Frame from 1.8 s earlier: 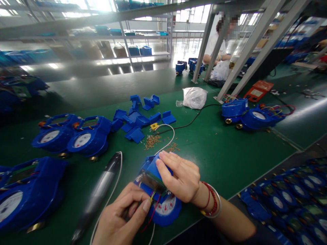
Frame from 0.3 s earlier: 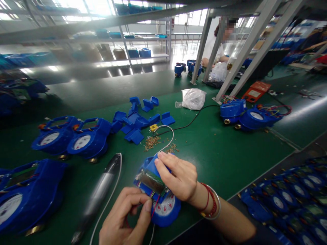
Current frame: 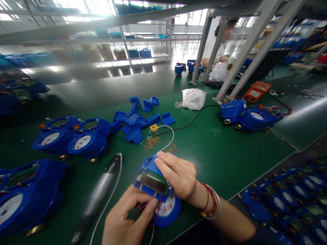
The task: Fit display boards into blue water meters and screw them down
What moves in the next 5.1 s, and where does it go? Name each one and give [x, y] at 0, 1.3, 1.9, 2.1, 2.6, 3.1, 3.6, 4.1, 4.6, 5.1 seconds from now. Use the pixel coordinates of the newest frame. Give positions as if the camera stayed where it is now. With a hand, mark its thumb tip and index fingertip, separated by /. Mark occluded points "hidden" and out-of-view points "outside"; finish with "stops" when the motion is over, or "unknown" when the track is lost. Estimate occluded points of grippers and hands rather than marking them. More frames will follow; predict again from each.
LCD display board in blue holder: [152, 180] [153, 172] [153, 172] [153, 173] [151, 172] [148, 169] [150, 169] [151, 173] stops
left hand: [155, 199]/[151, 207] [152, 183]/[156, 154] [150, 181]/[160, 155] [150, 183]/[160, 156] [149, 179]/[156, 153] [151, 177]/[154, 154] [151, 176]/[156, 154] [144, 184]/[157, 187] [131, 181]/[142, 159] [147, 186]/[148, 165]
right hand: [165, 171]/[155, 163] [159, 159]/[151, 157] [160, 158]/[153, 159] [159, 159]/[152, 159] [157, 159]/[151, 159] [157, 188]/[149, 152] [151, 186]/[151, 153] [153, 181]/[152, 156] [154, 181]/[153, 155] [152, 184]/[152, 155]

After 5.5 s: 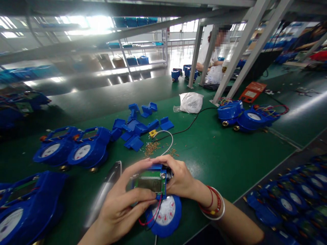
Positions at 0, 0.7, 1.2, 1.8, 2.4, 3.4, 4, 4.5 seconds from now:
LCD display board in blue holder: [150, 183] [146, 181] [147, 179] [148, 181] [143, 177] [144, 182] [145, 182] [151, 175]
left hand: [147, 195]/[156, 198] [149, 188]/[143, 163] [153, 188]/[146, 171] [153, 191]/[145, 173] [147, 182]/[136, 159] [147, 186]/[139, 164] [149, 187]/[142, 166] [153, 178]/[148, 160]
right hand: [150, 196]/[152, 163] [163, 189]/[166, 156] [161, 196]/[170, 191] [166, 202]/[169, 203] [172, 180]/[170, 183] [165, 184]/[167, 187] [164, 180]/[167, 179] [171, 169]/[165, 173]

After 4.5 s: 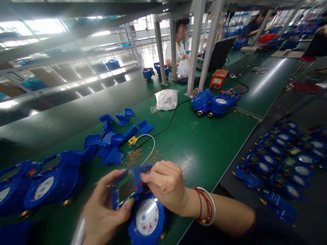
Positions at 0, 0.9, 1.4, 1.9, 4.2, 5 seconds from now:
LCD display board in blue holder: [127, 188] [121, 188] [120, 188] [119, 188] [133, 183] [135, 183]
blue water meter: [145, 203] [145, 203] [159, 200] [145, 192] [149, 196] [148, 197]
left hand: [131, 191]/[121, 173] [130, 192]/[115, 170] unknown
right hand: [144, 176]/[141, 181] [137, 178]/[136, 178] [141, 194]/[120, 188] [144, 213]/[134, 186] [143, 188]/[146, 151] [144, 182]/[143, 158]

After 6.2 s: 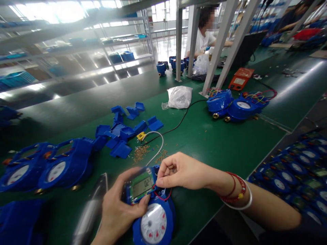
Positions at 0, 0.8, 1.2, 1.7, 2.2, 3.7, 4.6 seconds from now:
blue water meter: [152, 207] [152, 207] [152, 207] [152, 207] [152, 207] [153, 202] [155, 201]
left hand: [144, 190]/[137, 170] [144, 192]/[136, 171] [144, 189]/[136, 170] [143, 189]/[134, 171] [142, 190]/[133, 172] [150, 190]/[139, 171] [150, 189]/[142, 170]
right hand: [154, 188]/[160, 184] [158, 185]/[160, 179] [161, 174]/[155, 178] [153, 200]/[150, 180] [156, 176]/[152, 183] [158, 199]/[149, 185] [153, 220]/[155, 181]

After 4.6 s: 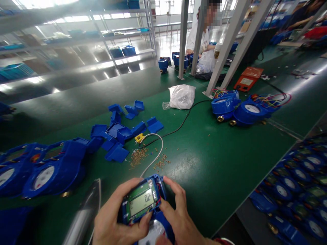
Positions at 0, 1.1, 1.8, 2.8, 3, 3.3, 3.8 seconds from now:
blue water meter: [151, 219] [150, 221] [151, 219] [151, 217] [150, 217] [148, 219] [139, 224]
left hand: [147, 206]/[138, 183] [146, 204]/[138, 183] [151, 206]/[143, 179] [150, 206]/[145, 180] [149, 204]/[146, 179] [152, 204]/[146, 181] [100, 199]/[128, 181]
right hand: outside/[152, 195] outside/[161, 190] outside/[164, 189] outside/[164, 190] [166, 244]/[164, 190] [159, 211]/[160, 168] [150, 216]/[143, 181]

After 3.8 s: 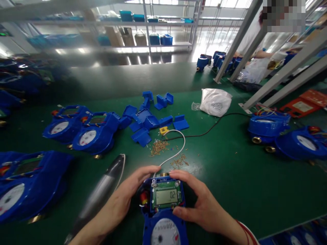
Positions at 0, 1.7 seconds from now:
LCD display board in blue holder: [167, 195] [170, 210]
blue water meter: [164, 215] [165, 224]
black and silver electric screwdriver: [97, 197] [46, 153]
left hand: [137, 178]/[156, 169] [109, 145]/[89, 129]
right hand: [174, 212]/[171, 176] [171, 236]/[168, 190]

